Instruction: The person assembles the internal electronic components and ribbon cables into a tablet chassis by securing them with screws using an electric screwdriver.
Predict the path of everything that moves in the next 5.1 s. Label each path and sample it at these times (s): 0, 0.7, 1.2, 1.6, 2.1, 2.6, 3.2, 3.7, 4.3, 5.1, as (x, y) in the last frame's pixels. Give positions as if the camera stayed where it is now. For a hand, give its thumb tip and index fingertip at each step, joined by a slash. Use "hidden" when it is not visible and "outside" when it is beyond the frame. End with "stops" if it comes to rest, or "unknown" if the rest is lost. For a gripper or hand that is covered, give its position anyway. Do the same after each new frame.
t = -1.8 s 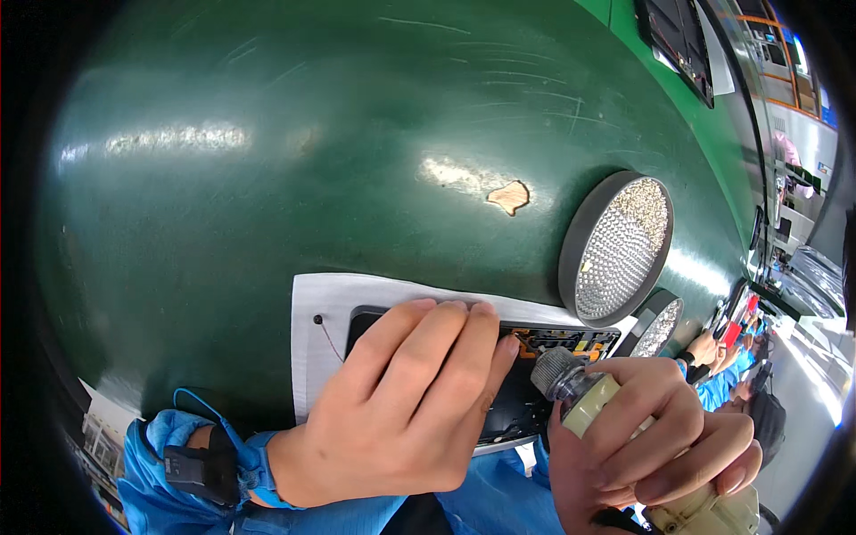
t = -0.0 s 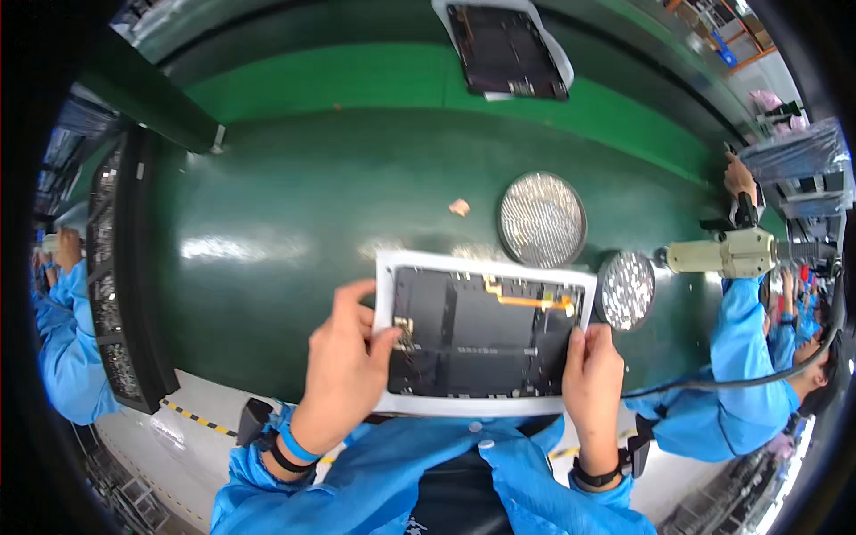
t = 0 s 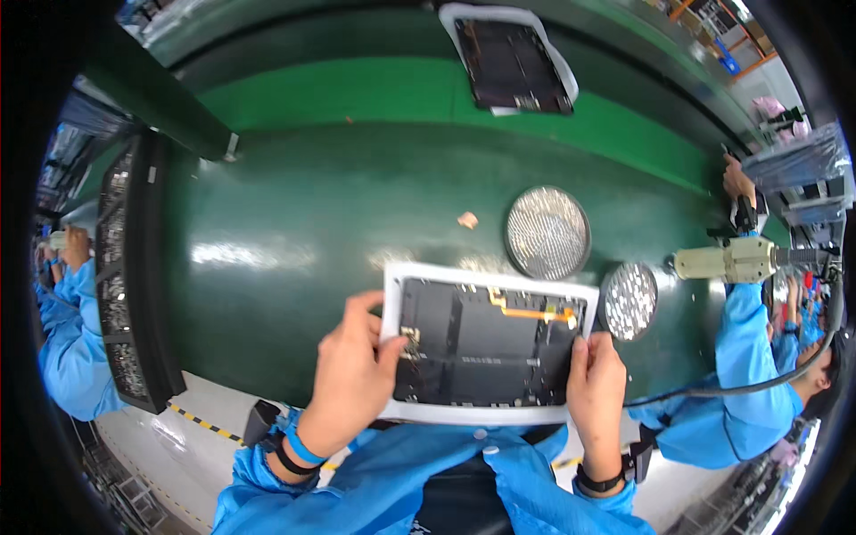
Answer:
black tablet chassis on white sheet: (488, 344) (325, 49) (291, 65) stops
black tablet chassis on white sheet: (512, 66) (512, 66) (502, 74) (398, 83) (390, 363) (452, 347) (439, 356) (430, 354) (488, 351) (502, 353)
pale green electric screwdriver: (724, 261) (724, 261) (724, 261) (724, 261) (724, 261) (724, 261) (724, 261) (724, 261) (724, 261) (712, 317)
left hand: (396, 341)/(382, 298) (367, 217)/(367, 183) (399, 243)/(406, 220) (352, 203)/(386, 177) (309, 399)/(319, 349) (337, 365)/(320, 335) (322, 361)/(300, 331) (335, 370)/(313, 339) (379, 336)/(373, 298) (471, 311)/(490, 275)
right hand: (579, 348)/(586, 352) (420, 31)/(435, 30) (534, 64)/(556, 72) (490, 91)/(475, 95) (503, 342)/(512, 329) (553, 342)/(537, 346) (540, 343)/(529, 347) (534, 354)/(551, 342) (580, 360)/(619, 341) (711, 312)/(748, 314)

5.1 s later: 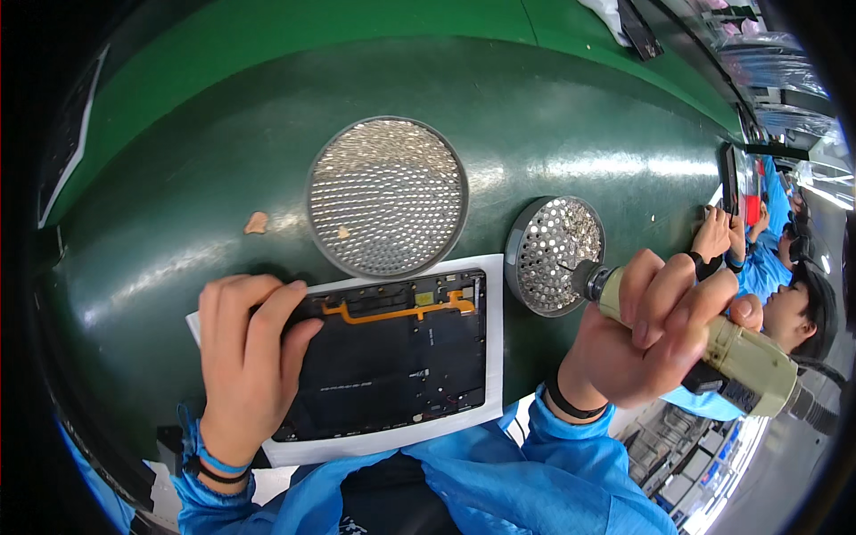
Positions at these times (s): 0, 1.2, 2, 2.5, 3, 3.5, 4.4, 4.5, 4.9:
black tablet chassis on white sheet: (374, 358) (385, 357) (327, 364) (325, 361) (325, 364) (364, 357) (361, 357) (359, 357) (354, 358)
pale green electric screwdriver: (693, 337) (668, 301) (598, 495) (594, 493) (591, 493) (629, 425) (627, 333) (623, 328) (611, 326)
left hand: (307, 329)/(298, 288) (289, 338)/(298, 303) (399, 433)/(391, 390) (395, 441)/(388, 407) (392, 444)/(392, 413) (396, 421)/(376, 379) (385, 408)/(369, 372) (382, 406)/(368, 372) (371, 397)/(366, 370)
right hand: (692, 326)/(750, 299) (671, 338)/(702, 257) outside outside outside outside/(671, 453) (576, 463)/(617, 292) (580, 451)/(612, 288) (573, 483)/(628, 289)

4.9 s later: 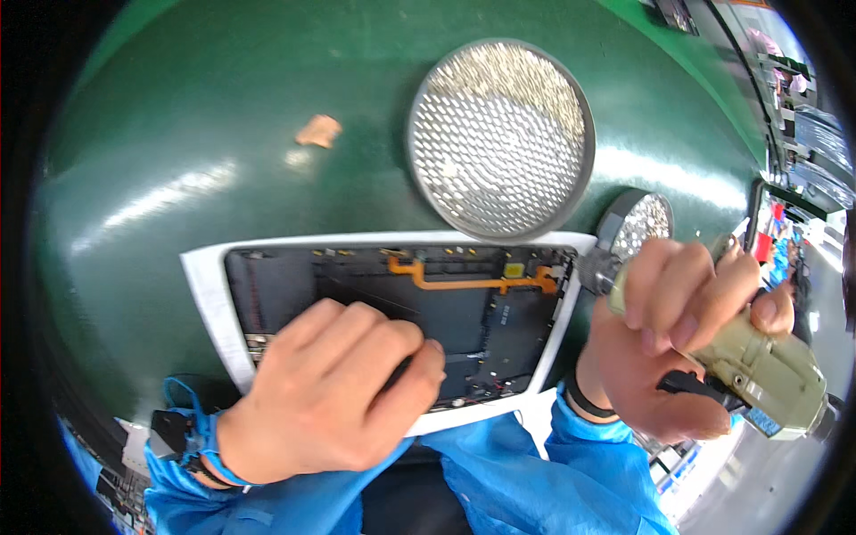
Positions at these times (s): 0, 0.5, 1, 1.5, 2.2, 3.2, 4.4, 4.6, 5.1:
pale green electric screwdriver: (713, 342) (728, 387) (725, 367) (742, 389) (670, 325) (561, 396) (697, 384) (703, 359) (689, 353)
left hand: (417, 378)/(425, 348) (373, 315)/(407, 270) (372, 320)/(393, 270) (372, 318)/(388, 267) (378, 336)/(404, 274) (389, 326)/(409, 273) (391, 324)/(405, 279) (381, 331)/(402, 281) (377, 331)/(389, 282)
right hand: (688, 495)/(782, 319) outside/(800, 379) (707, 475)/(817, 341) unknown

